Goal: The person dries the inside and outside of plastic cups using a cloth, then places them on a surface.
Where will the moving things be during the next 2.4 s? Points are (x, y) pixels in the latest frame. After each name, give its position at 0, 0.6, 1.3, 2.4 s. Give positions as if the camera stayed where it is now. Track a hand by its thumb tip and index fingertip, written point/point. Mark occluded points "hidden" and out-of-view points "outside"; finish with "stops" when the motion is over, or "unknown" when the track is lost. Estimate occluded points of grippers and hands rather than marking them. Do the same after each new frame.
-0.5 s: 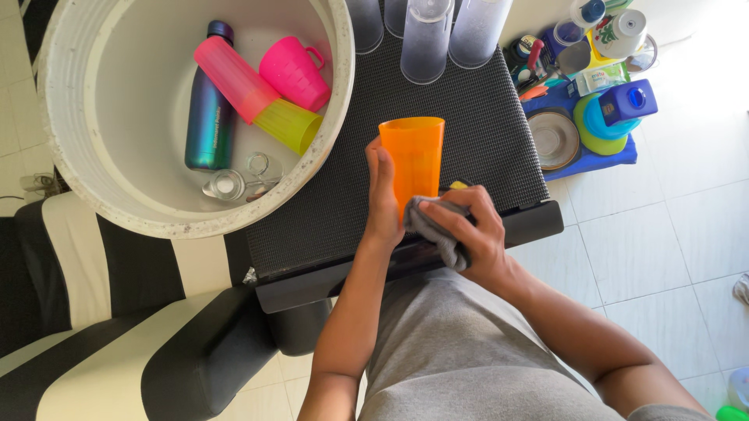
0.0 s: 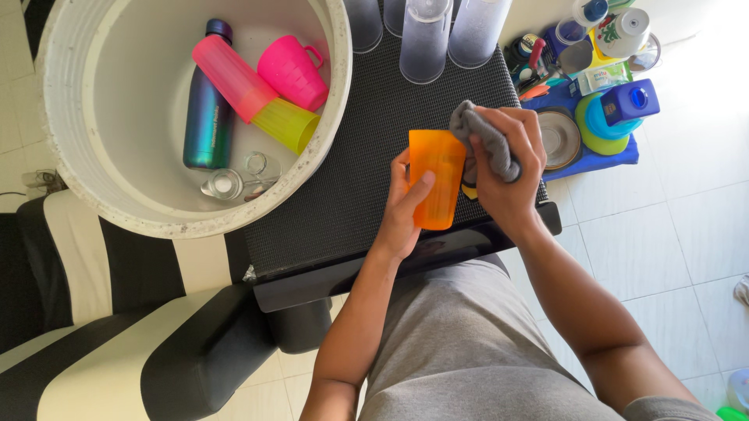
orange plastic cup: (435, 178) (418, 131) (409, 95) (375, 59)
gray and yellow cloth: (482, 143) (472, 150) (450, 148) (447, 124)
left hand: (422, 172)/(423, 149) (435, 156)/(390, 132) (428, 123)/(380, 91) (405, 154)/(378, 131)
right hand: (472, 135)/(479, 113) (465, 151)/(463, 115) (433, 148)/(432, 91) (435, 117)/(431, 98)

